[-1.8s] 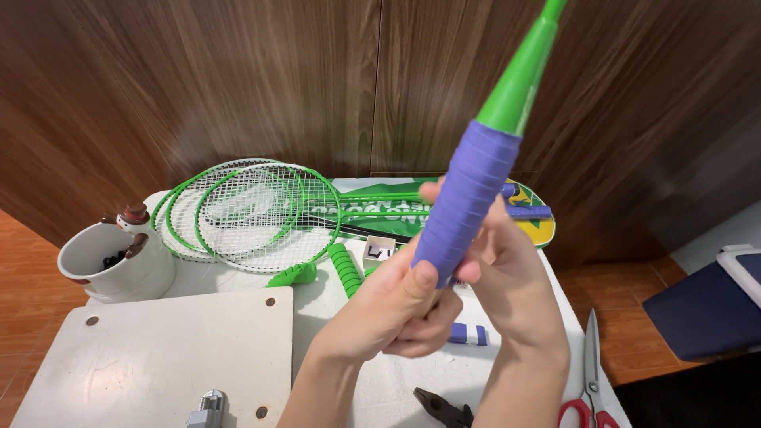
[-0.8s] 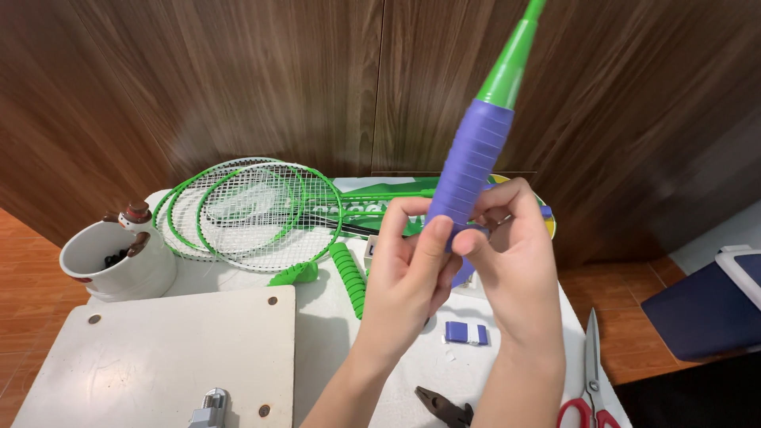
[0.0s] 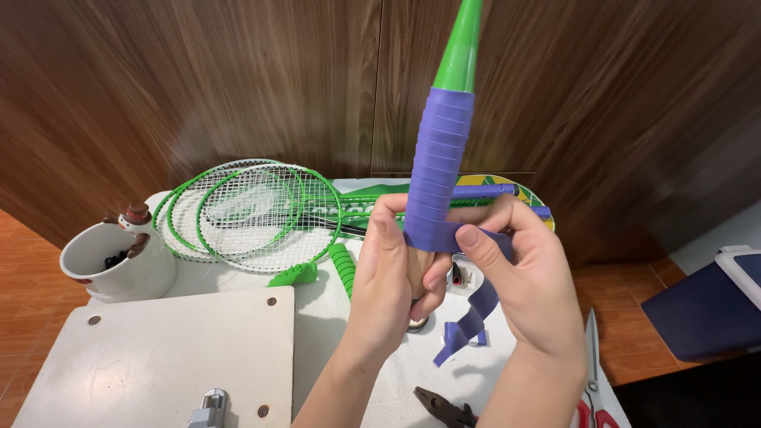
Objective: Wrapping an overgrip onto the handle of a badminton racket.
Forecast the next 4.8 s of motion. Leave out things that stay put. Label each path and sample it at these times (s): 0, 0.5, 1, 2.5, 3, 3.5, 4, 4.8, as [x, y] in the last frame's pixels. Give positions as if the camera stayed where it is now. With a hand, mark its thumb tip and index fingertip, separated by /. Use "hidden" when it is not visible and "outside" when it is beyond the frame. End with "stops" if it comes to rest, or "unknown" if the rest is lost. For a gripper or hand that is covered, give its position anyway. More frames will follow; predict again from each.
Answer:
green badminton racket: [444, 133] [457, 150] [518, 179] [433, 124] [469, 127] [473, 140] [488, 155] [468, 125]
purple overgrip tape: [447, 238] [446, 254] [450, 278] [438, 235] [447, 245] [444, 260] [450, 270] [461, 230]
left hand: [380, 214]/[428, 211] [390, 218]/[455, 176] [425, 242]/[468, 304] [411, 217]/[440, 200] [411, 225]/[465, 209] [402, 220]/[471, 235] [404, 233]/[499, 249] [429, 222]/[446, 224]
right hand: [469, 230]/[482, 243] [459, 243]/[464, 236] [475, 287]/[437, 235] [450, 237]/[459, 242] [473, 231]/[486, 247] [469, 255]/[440, 176] [472, 280]/[466, 175] [450, 239]/[475, 143]

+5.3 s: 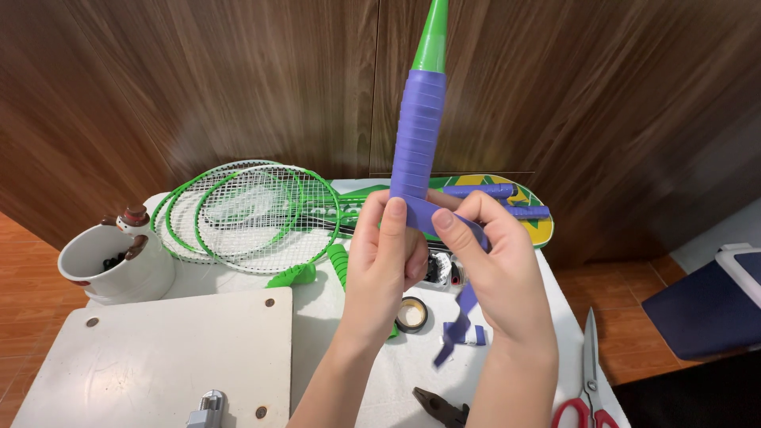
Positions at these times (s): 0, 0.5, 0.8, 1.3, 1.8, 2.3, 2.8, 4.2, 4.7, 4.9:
green badminton racket: [420, 113] [440, 114] [459, 122] [480, 133] [467, 118] [425, 110] [453, 117] [433, 121] [421, 128] [442, 143]
purple overgrip tape: [428, 216] [436, 225] [440, 243] [439, 251] [446, 231] [432, 227] [442, 235] [438, 230] [432, 236] [443, 260]
left hand: [395, 202]/[419, 208] [391, 208]/[443, 207] [395, 211]/[455, 237] [397, 217]/[469, 251] [426, 230]/[441, 223] [396, 207]/[434, 213] [401, 213]/[450, 204] [397, 215]/[439, 255] [432, 243]/[445, 282] [419, 256]/[457, 287]
right hand: [444, 216]/[454, 236] [451, 217]/[467, 231] [455, 235]/[437, 191] [454, 249]/[442, 187] [446, 251]/[457, 190] [455, 217]/[456, 233] [458, 229]/[466, 208] [433, 235]/[440, 215] [449, 232]/[465, 234] [458, 257]/[451, 211]

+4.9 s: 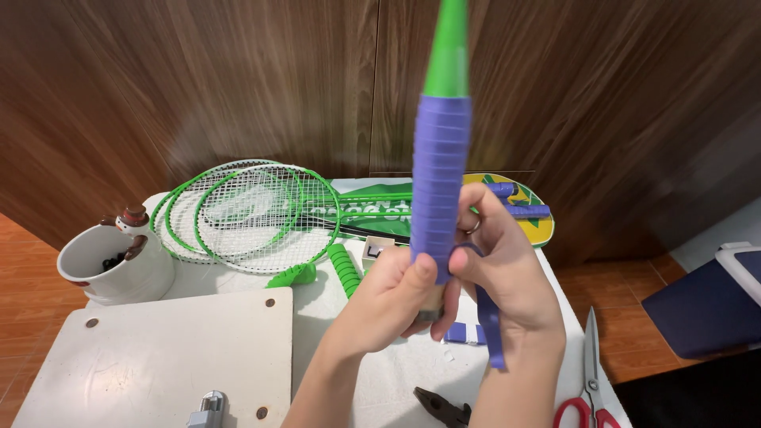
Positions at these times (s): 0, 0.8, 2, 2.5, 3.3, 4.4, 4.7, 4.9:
green badminton racket: [441, 140] [498, 133] [471, 130] [448, 163] [317, 210] [273, 192] [287, 190] [314, 184]
purple overgrip tape: [442, 259] [453, 236] [450, 271] [434, 281] [392, 297] [414, 270] [411, 274] [428, 256]
left hand: [419, 254]/[457, 286] [451, 246]/[469, 239] [401, 229]/[456, 300] [347, 217]/[382, 154] [340, 217]/[367, 221] [289, 202]/[317, 170] [310, 198]/[329, 171] [333, 193]/[358, 183]
right hand: [457, 255]/[450, 209] [466, 256]/[475, 193] [474, 263]/[478, 248] [446, 278]/[432, 212] [410, 304]/[431, 284] [445, 267]/[465, 271] [445, 315]/[437, 301] [488, 218]/[482, 209]

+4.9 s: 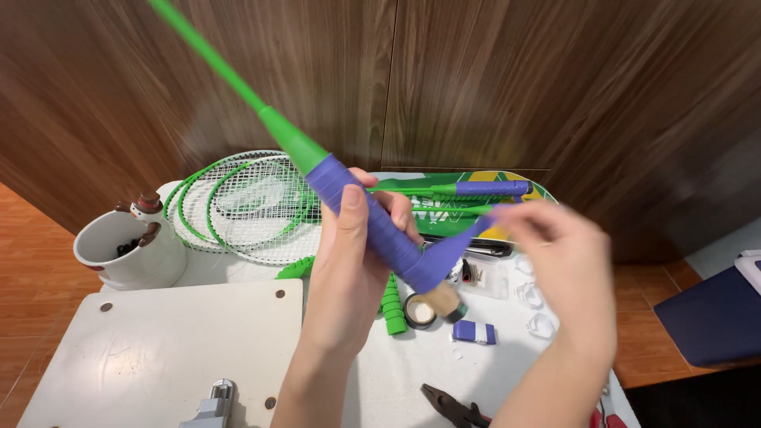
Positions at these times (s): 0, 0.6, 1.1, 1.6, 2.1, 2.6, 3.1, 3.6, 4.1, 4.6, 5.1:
green badminton racket: [331, 181] [374, 193] [386, 204] [406, 219] [401, 207] [413, 220] [409, 217] [404, 218] [409, 223] [398, 206] [410, 207]
purple overgrip tape: [442, 257] [426, 271] [443, 288] [443, 298] [416, 351] [447, 300] [447, 378] [429, 305] [438, 320] [403, 307] [439, 304]
left hand: [349, 191]/[375, 181] [395, 207]/[408, 195] [408, 220]/[420, 213] [427, 237]/[449, 222] [423, 222]/[436, 215] [427, 238]/[445, 195] [429, 232]/[438, 192] [421, 242]/[456, 209] [424, 241]/[446, 216] [409, 224]/[420, 212] [406, 219]/[437, 212]
right hand: [506, 220]/[501, 211] [491, 250]/[467, 215] [466, 303]/[484, 281] [479, 246]/[448, 228] [467, 378]/[461, 356] [455, 279]/[428, 262] outside/[492, 413] [442, 309]/[421, 254] [473, 350]/[457, 313] [408, 344]/[414, 277] [440, 331]/[448, 322]

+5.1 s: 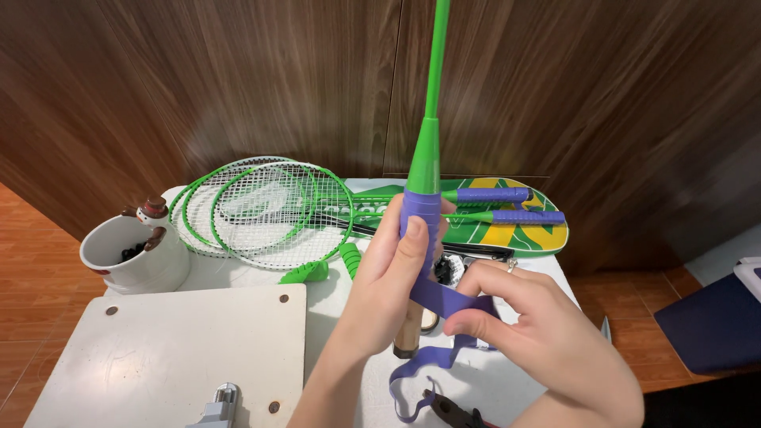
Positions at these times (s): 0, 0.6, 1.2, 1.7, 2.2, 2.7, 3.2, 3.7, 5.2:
green badminton racket: [421, 207] [429, 221] [441, 237] [478, 193] [530, 147] [502, 137] [521, 151] [516, 154] [471, 156]
purple overgrip tape: [447, 302] [444, 302] [444, 306] [451, 264] [484, 224] [478, 216] [473, 234] [481, 232] [453, 244]
left hand: [418, 219]/[446, 212] [403, 219]/[464, 230] [405, 237]/[475, 192] [439, 238]/[412, 183] [498, 254]/[457, 229] [469, 229]/[455, 221] [451, 235]/[453, 250] [446, 224]/[490, 254] [400, 209]/[455, 264]
right hand: [448, 329]/[455, 320] [458, 304]/[461, 313] [459, 299]/[435, 250] [455, 267]/[457, 201] [493, 228]/[512, 198] [494, 216]/[502, 226] [494, 232]/[484, 213] [496, 247]/[492, 192] [468, 245]/[483, 241]

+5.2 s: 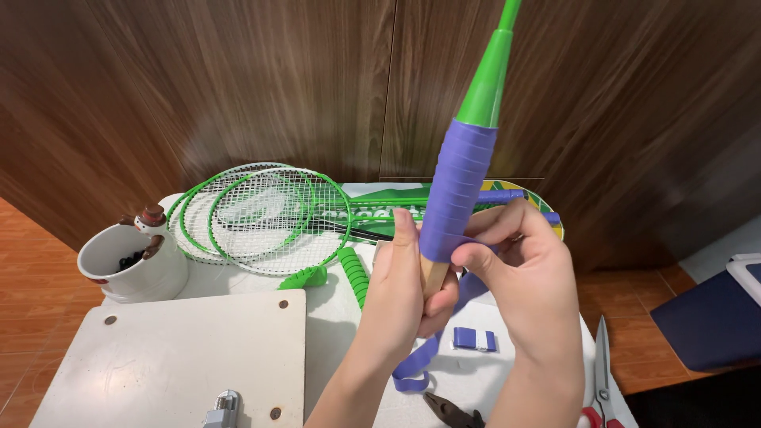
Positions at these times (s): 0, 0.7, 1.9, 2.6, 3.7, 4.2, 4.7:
green badminton racket: [465, 158] [516, 184] [461, 143] [479, 157] [428, 126] [482, 137] [486, 153]
purple overgrip tape: [449, 245] [469, 267] [454, 240] [451, 262] [441, 238] [456, 242] [458, 243]
left hand: [397, 212]/[453, 265] [418, 225]/[482, 279] [407, 215]/[456, 251] [395, 226]/[494, 258] [405, 217]/[429, 216] [432, 232]/[443, 233] [424, 231]/[467, 224]
right hand: [464, 246]/[479, 241] [487, 276]/[453, 227] [472, 232]/[492, 247] [470, 259]/[452, 196] [453, 246]/[465, 240] [485, 228]/[494, 233] [486, 229]/[498, 233]

